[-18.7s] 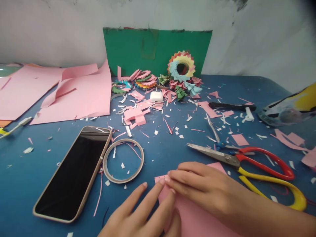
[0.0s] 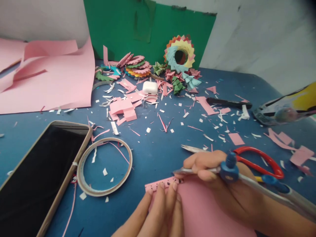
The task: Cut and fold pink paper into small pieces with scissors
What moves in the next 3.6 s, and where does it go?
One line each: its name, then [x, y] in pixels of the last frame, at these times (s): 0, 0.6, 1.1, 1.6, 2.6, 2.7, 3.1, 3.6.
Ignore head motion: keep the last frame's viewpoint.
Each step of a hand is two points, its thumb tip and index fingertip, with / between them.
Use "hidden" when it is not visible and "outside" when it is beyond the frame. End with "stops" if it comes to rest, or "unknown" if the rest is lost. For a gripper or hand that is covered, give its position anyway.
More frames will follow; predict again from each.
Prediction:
creased pink paper sheet: hidden [216, 226] outside outside outside outside outside outside
small marked paper ruler strip: hidden [165, 185] [180, 194] [177, 205] outside outside outside hidden
blue and silver drawing compass: [232, 171] [308, 169] outside [275, 208] stops
right hand: [198, 174]/[195, 179] [255, 160]/[252, 169] [231, 224]/[218, 229] outside/[245, 216] outside outside outside unknown

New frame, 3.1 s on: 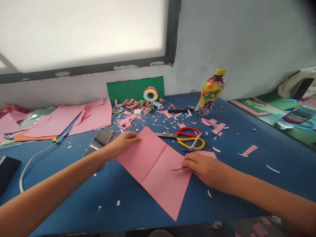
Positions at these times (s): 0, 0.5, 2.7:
creased pink paper sheet: [156, 165] [152, 162] [158, 149]
small marked paper ruler strip: [179, 169] [144, 171] [133, 160]
left hand: [144, 140]/[140, 146] [131, 150]/[132, 156] unknown
right hand: [191, 164]/[182, 169] [154, 169]/[148, 172] [141, 160]/[136, 164]

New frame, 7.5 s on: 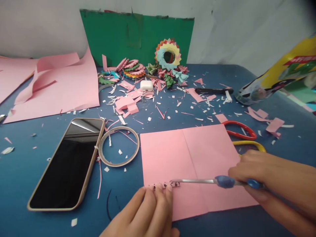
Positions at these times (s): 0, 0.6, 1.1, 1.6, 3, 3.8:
blue and silver drawing compass: hidden hidden hidden [222, 170] [194, 188] [217, 161]

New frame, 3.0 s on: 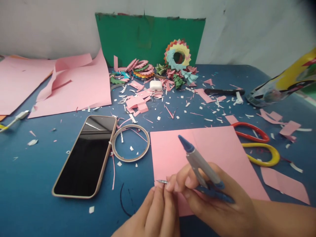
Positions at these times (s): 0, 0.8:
blue and silver drawing compass: [207, 183] [231, 159]
right hand: [186, 191]/[188, 190] [204, 171]/[212, 166]

